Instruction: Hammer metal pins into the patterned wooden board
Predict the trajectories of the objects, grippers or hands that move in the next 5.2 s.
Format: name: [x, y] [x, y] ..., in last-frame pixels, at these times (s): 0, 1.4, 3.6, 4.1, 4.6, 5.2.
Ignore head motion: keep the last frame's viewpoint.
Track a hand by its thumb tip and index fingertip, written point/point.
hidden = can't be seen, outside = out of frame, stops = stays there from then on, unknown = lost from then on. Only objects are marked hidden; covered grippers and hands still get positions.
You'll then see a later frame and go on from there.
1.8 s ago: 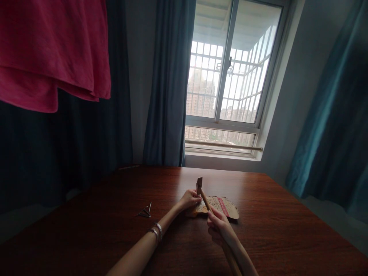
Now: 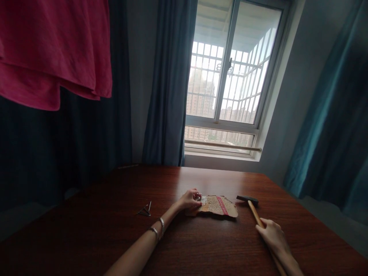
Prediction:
wooden-handled hammer: [258, 221] [263, 228] stops
small metal pin: hidden hidden [176, 195] [206, 204] [209, 204] [215, 198]
left hand: [202, 204]/[201, 199] [202, 204]/[202, 200] [176, 195]/[176, 197] [207, 207]/[205, 209] [209, 204]/[208, 207] [198, 184]/[199, 184]
right hand: [259, 225]/[258, 223] [214, 204]/[213, 199] [216, 205]/[214, 198] [208, 205]/[205, 206] [211, 205]/[209, 205] [216, 192]/[214, 193]

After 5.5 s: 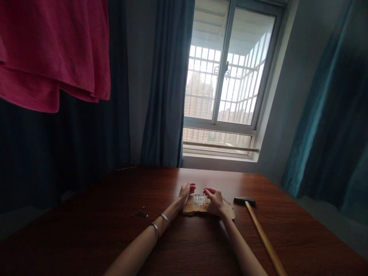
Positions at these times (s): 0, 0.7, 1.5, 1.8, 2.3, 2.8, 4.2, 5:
wooden-handled hammer: [258, 225] [258, 225] [258, 225] [258, 225] [257, 223] [257, 224] [217, 215] [218, 213]
small metal pin: [204, 192] [201, 196] [201, 198] stops
left hand: [192, 182]/[195, 185] [196, 192]/[199, 188] [203, 197]/[202, 197] stops
right hand: [205, 189]/[204, 188] [201, 195]/[201, 195] [203, 199]/[200, 201] [203, 199]/[200, 200] [252, 215]/[253, 210] [264, 243]/[268, 247] [223, 229]/[217, 224] [223, 231]/[218, 223]

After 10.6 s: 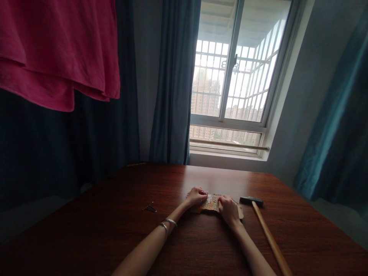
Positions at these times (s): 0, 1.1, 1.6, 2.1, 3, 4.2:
small metal pin: hidden [151, 202] [156, 200] [207, 202] [214, 191] [211, 195]
left hand: [208, 196]/[207, 199] [151, 204]/[149, 204] [152, 202]/[154, 202] [194, 196]/[193, 198] [198, 192]/[200, 184] [211, 195]/[210, 191]
right hand: [222, 201]/[220, 203] [222, 203]/[220, 204] [222, 203]/[219, 204] [212, 201]/[209, 203] [213, 193]/[213, 194] [212, 196]/[210, 197]

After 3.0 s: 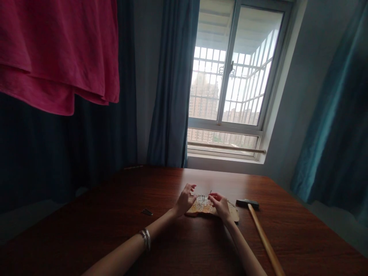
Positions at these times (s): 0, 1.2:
left hand: [194, 195]/[196, 187] [207, 197]/[207, 193]

